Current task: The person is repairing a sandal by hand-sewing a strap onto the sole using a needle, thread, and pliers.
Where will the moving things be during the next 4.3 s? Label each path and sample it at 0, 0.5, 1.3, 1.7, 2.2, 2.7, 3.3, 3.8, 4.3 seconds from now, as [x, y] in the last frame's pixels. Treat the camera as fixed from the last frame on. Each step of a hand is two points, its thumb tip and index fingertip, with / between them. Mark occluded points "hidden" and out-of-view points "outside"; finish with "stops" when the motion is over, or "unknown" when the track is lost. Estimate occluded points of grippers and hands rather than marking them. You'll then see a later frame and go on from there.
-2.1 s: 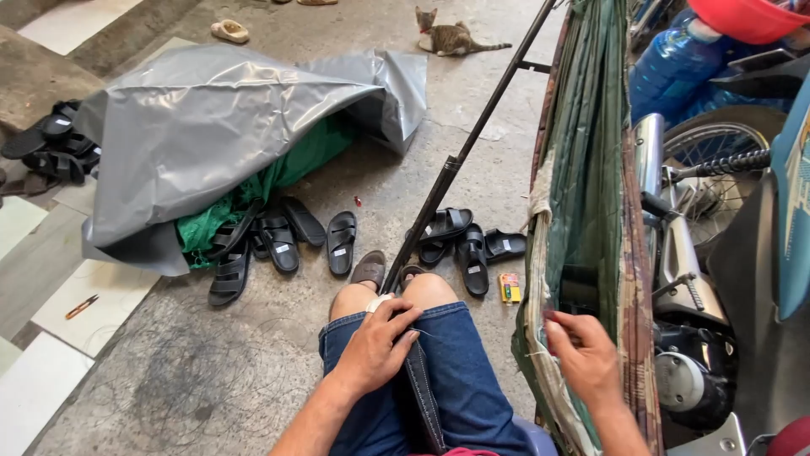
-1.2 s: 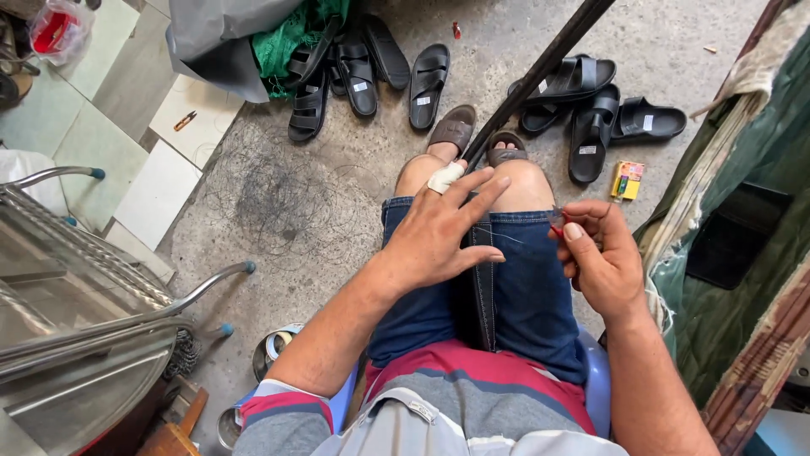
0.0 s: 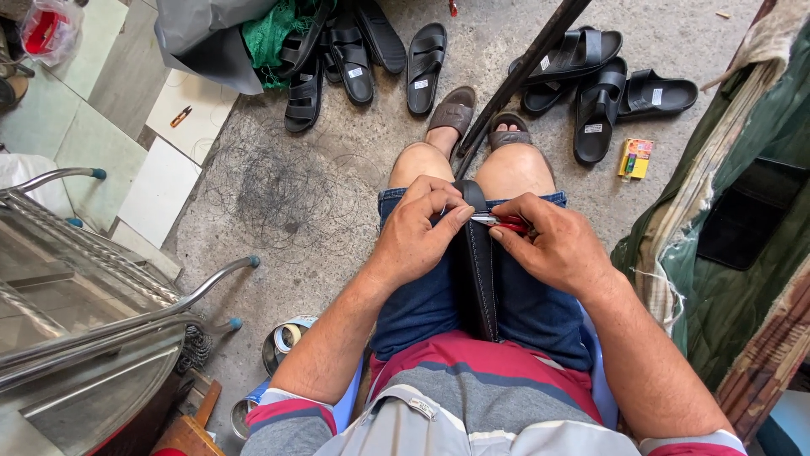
red-handled pliers: [504, 223] [504, 223] [508, 224] [530, 217] [597, 229] [633, 227] [629, 229] [599, 216] [528, 272]
black two-strap sandal: [478, 263] [477, 263] [476, 263] [475, 261] [502, 254] [552, 255] [544, 264] [520, 274] [497, 307]
thin sewing needle: [464, 215] [442, 207] [448, 214] [452, 218] hidden hidden hidden hidden [462, 274]
left hand: [467, 209]/[467, 209] [466, 202]/[467, 205] [481, 213]/[480, 215] [412, 187]/[416, 191] [490, 217]/[501, 203] [571, 217]/[587, 203] [583, 220]/[592, 211] [533, 236]/[542, 221] [445, 269]/[460, 261]
right hand: [495, 229]/[495, 208] [492, 227]/[496, 210] [492, 228]/[496, 209] [513, 224]/[524, 197] [578, 240]/[579, 208] [626, 240]/[624, 210] [614, 244]/[621, 223] [565, 220]/[590, 192] [483, 283]/[506, 235]

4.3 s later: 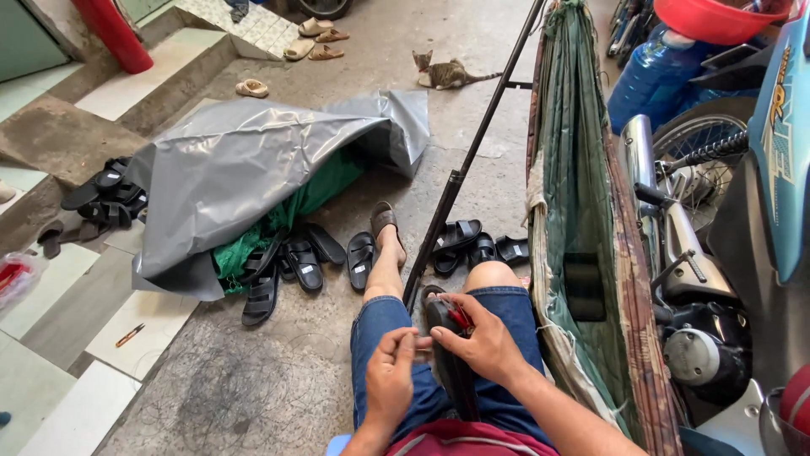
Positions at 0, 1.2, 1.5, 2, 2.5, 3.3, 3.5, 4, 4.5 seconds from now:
red-handled pliers: [461, 317] [456, 336] [454, 343] [449, 346] [442, 337] [435, 412] [438, 387] [585, 258] [553, 273]
black two-strap sandal: [452, 355] [448, 370] [445, 372] [441, 374] [435, 366] [410, 348] [397, 347] [409, 354] [404, 348]
thin sewing needle: [421, 338] [317, 413] [335, 401] [328, 408] hidden hidden hidden hidden hidden
left hand: [409, 338]/[418, 333] [327, 404]/[321, 405] [334, 406]/[332, 407] [336, 406]/[338, 394] [335, 404]/[340, 391] [396, 370]/[416, 381] [395, 371]/[404, 398] [412, 378]/[407, 393] [410, 368]/[410, 387]
right hand: [436, 331]/[441, 299] [433, 353]/[431, 317] [433, 359]/[432, 321] [430, 361]/[427, 321] [421, 352]/[424, 311] [428, 421]/[412, 406] [431, 395]/[422, 380] [583, 265]/[580, 260] [541, 274]/[554, 270]

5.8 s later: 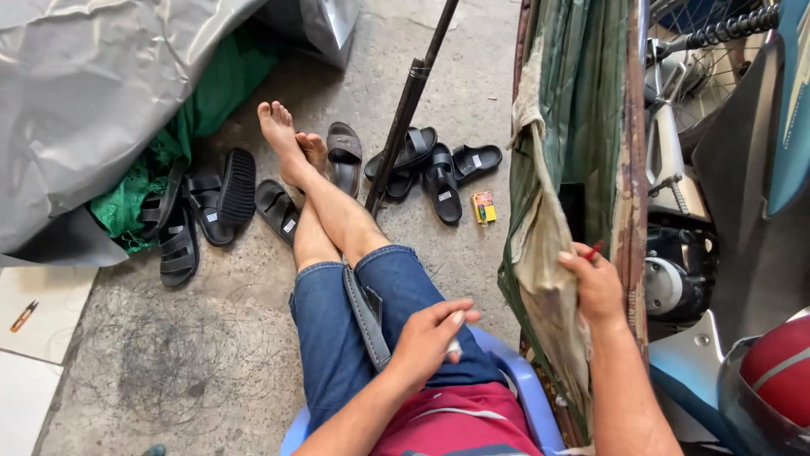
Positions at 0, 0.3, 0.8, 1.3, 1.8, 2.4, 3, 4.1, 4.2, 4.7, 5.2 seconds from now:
red-handled pliers: [592, 253] [616, 256] [599, 254] [545, 245] stops
black two-strap sandal: [367, 317] [367, 317] [367, 317] [367, 317] [367, 317] [340, 321] [325, 271] [437, 131] stops
green hammock with beige torn edge: [547, 272] [554, 270] [537, 278] [538, 283] [538, 283] [538, 283] [538, 283] [538, 283] [538, 283] [537, 281] [529, 290]
left hand: [460, 315]/[472, 302] [526, 281]/[521, 292] [484, 288]/[486, 290] [467, 297]/[475, 291] [273, 364]/[280, 353] [324, 349]/[306, 337] [317, 316]/[324, 308] [375, 283]/[388, 281] [376, 283]/[388, 282] [402, 288]/[412, 285] [531, 302]/[511, 305]
right hand: [563, 256]/[563, 246] [600, 262]/[596, 251] [578, 239]/[592, 228] [546, 251]/[553, 234] [401, 325]/[398, 310] [366, 301]/[354, 297] [362, 310]/[360, 271] [421, 232]/[417, 225] [470, 226]/[464, 217] [568, 249]/[574, 232] [539, 254]/[551, 236]

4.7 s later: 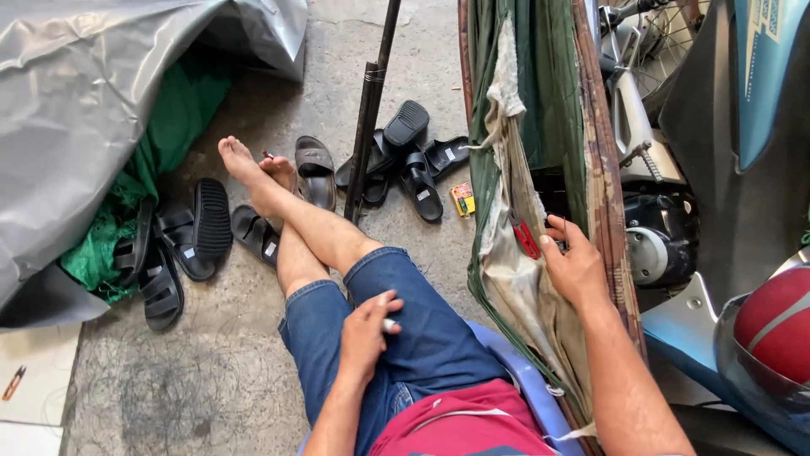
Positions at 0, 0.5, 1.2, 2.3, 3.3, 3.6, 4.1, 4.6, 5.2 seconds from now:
green hammock with beige torn edge: [519, 272] [511, 281] stops
left hand: [385, 298]/[396, 292] [515, 295]/[497, 299] [496, 305]/[492, 316] [458, 319]/[469, 304] [457, 320]/[471, 306] [456, 319]/[470, 306] [455, 313]/[468, 302] [449, 313]/[457, 312] [397, 307]/[392, 286]
right hand: [545, 236]/[550, 217] [518, 244]/[528, 224] [520, 250]/[523, 229] [529, 213]/[573, 180] [521, 216]/[562, 182] [520, 215]/[566, 183] [529, 212]/[568, 184] [443, 322]/[436, 306] [398, 297]/[388, 277]

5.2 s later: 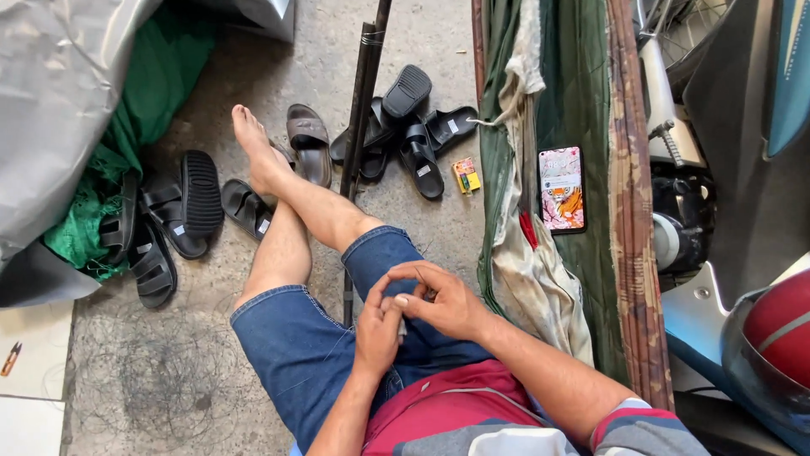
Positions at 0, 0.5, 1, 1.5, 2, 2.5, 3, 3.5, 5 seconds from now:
black two-strap sandal: [248, 209] [248, 209] [248, 209] [248, 209] [248, 209] [245, 217] [225, 257] [264, 309] [331, 310]
thin sewing needle: hidden [386, 324] hidden hidden hidden [403, 207] hidden hidden hidden
left hand: [400, 300]/[394, 277] [379, 324]/[381, 299] [370, 352]/[371, 323] [230, 343]/[225, 329] [246, 235]/[243, 251] [272, 152]/[265, 159] [265, 156]/[256, 149] [255, 352]/[267, 358] [355, 355]/[330, 318]
right hand: [400, 296]/[389, 274] [397, 325]/[393, 325] [399, 345]/[385, 320] [399, 283]/[399, 283] [388, 217]/[397, 202] [248, 96]/[281, 104] [283, 116]/[295, 105] [284, 380]/[281, 314] [361, 352]/[349, 312]

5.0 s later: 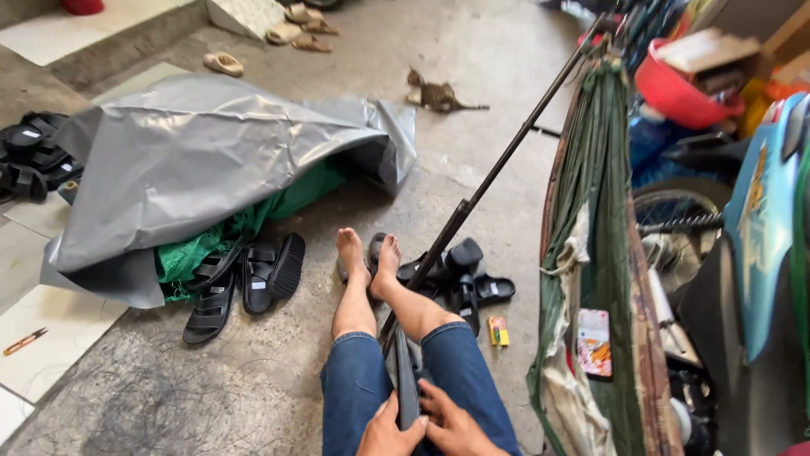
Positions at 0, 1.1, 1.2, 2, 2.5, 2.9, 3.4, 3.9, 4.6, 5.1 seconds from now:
black two-strap sandal: [404, 377] [427, 389] [429, 393] [412, 378] [419, 370] [411, 382] [414, 398] [421, 384] stops
thin sewing needle: hidden hidden hidden [444, 382] [450, 393] [437, 395] [420, 397] [401, 400] [392, 405] [385, 408]
left hand: [423, 419]/[403, 383] [432, 430]/[423, 406] [421, 423]/[420, 403] [421, 427]/[403, 408] [440, 423]/[412, 405] [429, 437]/[397, 412] [446, 454]/[410, 404] [365, 381]/[374, 363] [414, 376]/[417, 356] [433, 448]/[417, 396]
right hand: [423, 423]/[422, 382] [441, 398]/[434, 381] [442, 399]/[434, 381] [423, 399]/[422, 382] [438, 395]/[431, 369] [419, 364]/[410, 332] [421, 359]/[399, 335] [449, 366]/[441, 348] [434, 405]/[429, 396] [469, 401]/[457, 370]

